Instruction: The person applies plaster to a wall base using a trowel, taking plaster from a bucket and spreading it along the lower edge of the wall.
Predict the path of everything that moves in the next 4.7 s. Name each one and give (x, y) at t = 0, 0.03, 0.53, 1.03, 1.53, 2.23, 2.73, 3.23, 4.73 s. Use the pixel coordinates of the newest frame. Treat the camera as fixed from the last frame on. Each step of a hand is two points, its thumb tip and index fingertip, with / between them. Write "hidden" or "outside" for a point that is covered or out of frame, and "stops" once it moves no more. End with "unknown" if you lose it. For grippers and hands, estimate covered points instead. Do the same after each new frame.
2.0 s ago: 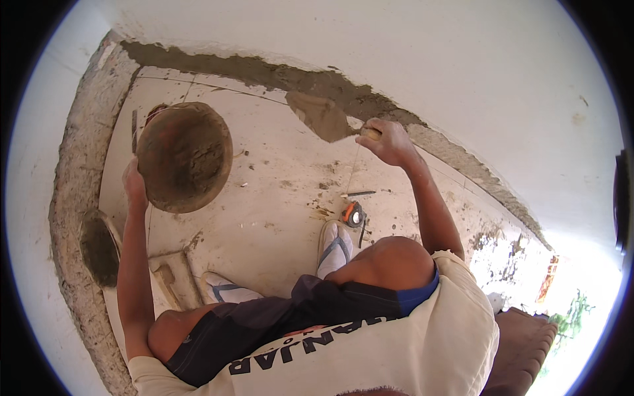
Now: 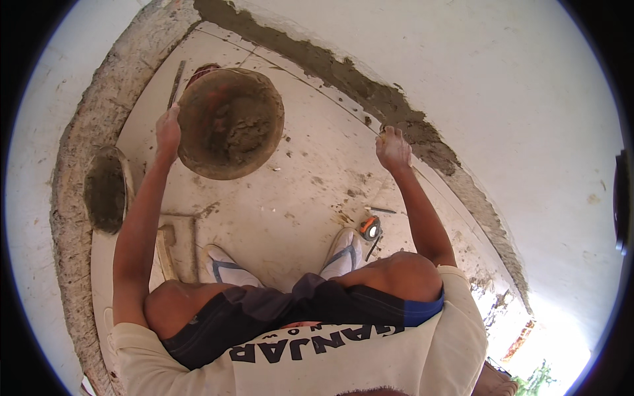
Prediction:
plaster-coated bucket with wire handle: (230, 124) (231, 124) (228, 124) (232, 124) (231, 123) (229, 124) (230, 125) (235, 123) (260, 136)
wooden-handled trowel: (387, 119) (388, 119) (393, 115) (360, 96) (343, 88) (337, 82) (361, 101) (368, 101) (271, 162)
left hand: (176, 104)/(186, 106) (176, 104)/(186, 106) (175, 105)/(185, 106) (177, 105)/(185, 108) (176, 105)/(185, 107) (176, 105)/(185, 109) (176, 106)/(185, 108) (184, 103)/(195, 101) (246, 99)/(242, 88)
right hand: (379, 138)/(388, 130) (379, 138)/(388, 130) (390, 133)/(400, 126) (361, 117)/(368, 110) (345, 109)/(355, 99) (340, 102)/(349, 95) (358, 120)/(368, 111) (364, 120)/(376, 113) (284, 190)/(287, 184)

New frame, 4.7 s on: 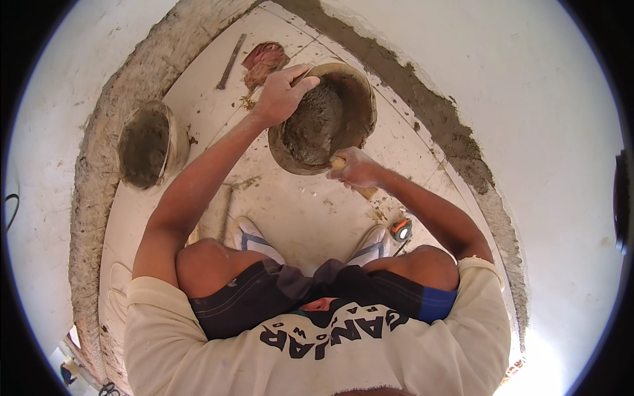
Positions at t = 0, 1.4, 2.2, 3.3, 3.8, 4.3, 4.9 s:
plaster-coated bucket with wire handle: (323, 119) (313, 110) (326, 113) (326, 117) (316, 110) (319, 112) (323, 111)
wooden-handled trowel: (324, 147) (328, 107) (331, 125) (329, 147) (326, 119) (334, 115) (329, 127)
left hand: (316, 81)/(312, 69) (303, 66)/(301, 65) (317, 73)/(315, 65) (315, 79)/(316, 70) (293, 72)/(295, 66) (302, 75)/(303, 66) (308, 75)/(309, 69)
right hand: (332, 176)/(335, 170) (351, 116)/(353, 112) (355, 144)/(357, 141) (343, 167)/(335, 170) (344, 147)/(344, 133) (356, 139)/(356, 127) (359, 156)/(356, 145)

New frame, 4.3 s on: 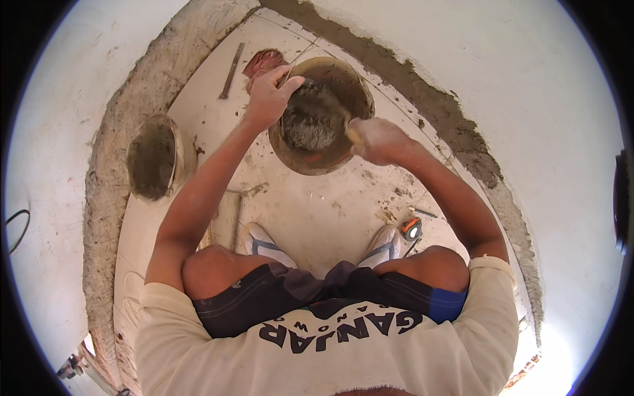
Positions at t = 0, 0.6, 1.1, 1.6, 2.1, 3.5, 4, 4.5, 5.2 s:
plaster-coated bucket with wire handle: (321, 116) (323, 115) (329, 119) (320, 121) (322, 118) (331, 121) (335, 121) (333, 122) (383, 115)
wooden-handled trowel: (337, 118) (332, 130) (348, 129) (316, 146) (335, 118) (328, 146) (340, 134) (333, 150) (408, 160)
left hand: (300, 80)/(302, 72) (306, 80)/(307, 74) (319, 85)/(317, 75) (298, 83)/(300, 75) (298, 81)/(299, 74) (311, 86)/(313, 81) (320, 88)/(318, 79) (318, 84)/(318, 77) (341, 66)/(342, 68)
right hand: (360, 140)/(359, 128) (364, 157)/(360, 146) (366, 150)/(369, 149) (333, 173)/(329, 173) (346, 160)/(348, 148) (345, 175)/(337, 168) (363, 162)/(356, 143) (348, 174)/(342, 171) (409, 211)/(397, 191)

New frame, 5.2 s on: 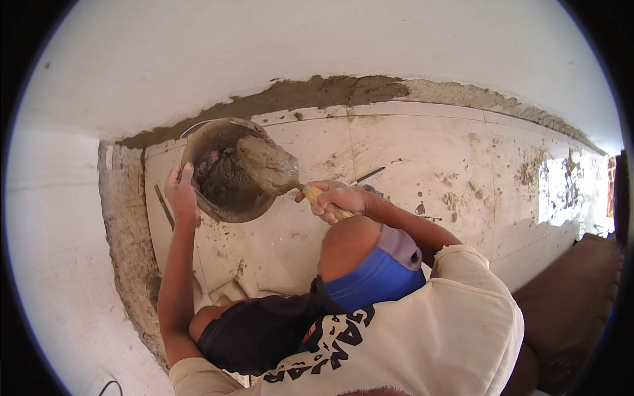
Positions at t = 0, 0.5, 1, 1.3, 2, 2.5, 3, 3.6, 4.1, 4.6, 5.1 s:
plaster-coated bucket with wire handle: (230, 170) (233, 167) (217, 173) stops
wooden-handled trowel: (280, 173) (416, 147) (437, 152) (421, 86) (408, 104) (392, 94) (383, 104) (346, 78) (382, 84) (387, 94) (392, 110)
left hand: (188, 166)/(191, 165) (183, 169)/(187, 165) (163, 170)/(147, 168) (179, 128)/(167, 113) (214, 144)/(217, 132) (212, 141)/(217, 130) (207, 147)/(211, 137) (216, 141)/(220, 133) (220, 142)/(223, 132) (206, 147)/(206, 131) (215, 140)/(216, 124)
right hand: (318, 206)/(299, 200) (402, 178)/(400, 166) (401, 142)/(412, 148) (382, 92)/(395, 93) (389, 116)/(391, 117) (365, 99)/(368, 99) (362, 109)/(363, 111) (320, 97)/(326, 96) (357, 98)/(373, 99) (360, 99)/(364, 99) (369, 113)/(368, 115)

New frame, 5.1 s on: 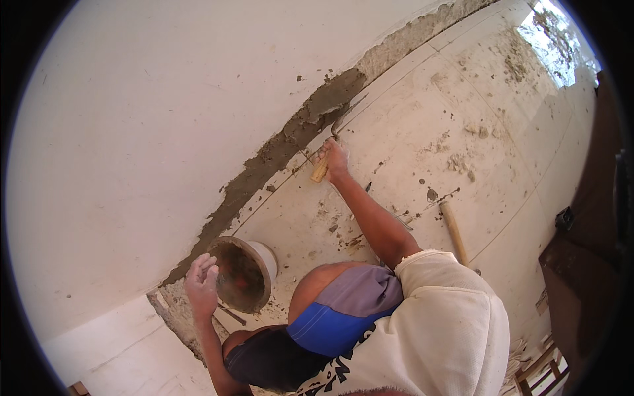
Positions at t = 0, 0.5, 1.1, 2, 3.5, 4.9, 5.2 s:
wooden-handled trowel: (341, 121) (304, 128) (322, 122) (350, 91) (352, 88) (315, 140) (311, 136)
left hand: (213, 269)/(206, 255) (214, 265)/(208, 251) (217, 262)/(210, 248) (213, 265)/(206, 250) (212, 270)/(205, 256) (205, 279)/(195, 263) (203, 281)/(192, 267)
right hand: (322, 141)/(323, 143) (288, 156)/(290, 157) (314, 153)/(317, 151) (331, 103)/(332, 105) (343, 106)/(343, 108) (303, 159)/(303, 158) (297, 153)/(297, 155)

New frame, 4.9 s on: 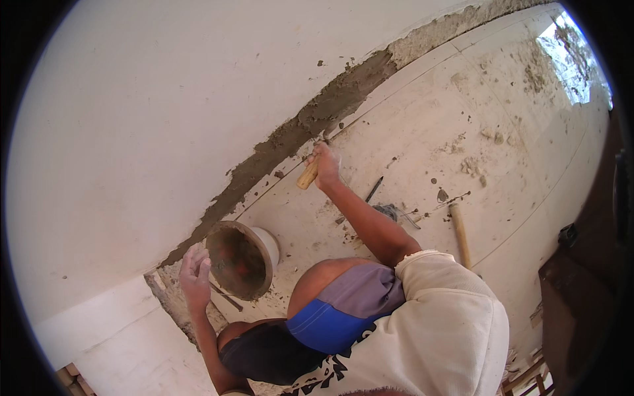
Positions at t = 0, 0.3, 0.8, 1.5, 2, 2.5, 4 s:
plaster-coated bucket with wire handle: (242, 260) (242, 260) (242, 260) (246, 254) (264, 235) (266, 243) (252, 245)
wooden-handled trowel: (331, 127) (327, 123) (307, 131) (245, 214) (273, 230) (291, 239) (275, 243)
left hand: (206, 262)/(196, 245) (203, 264)/(193, 249) (194, 269)/(182, 254) (219, 271)/(221, 262) (228, 245)/(224, 234) (240, 245)/(234, 231) (219, 254)/(217, 245)
right hand: (317, 146)/(317, 145) (311, 139)/(311, 141) (286, 153)/(286, 153) (279, 235)/(279, 226) (300, 236)/(302, 233) (310, 245)/(316, 234) (316, 257)/(312, 256)

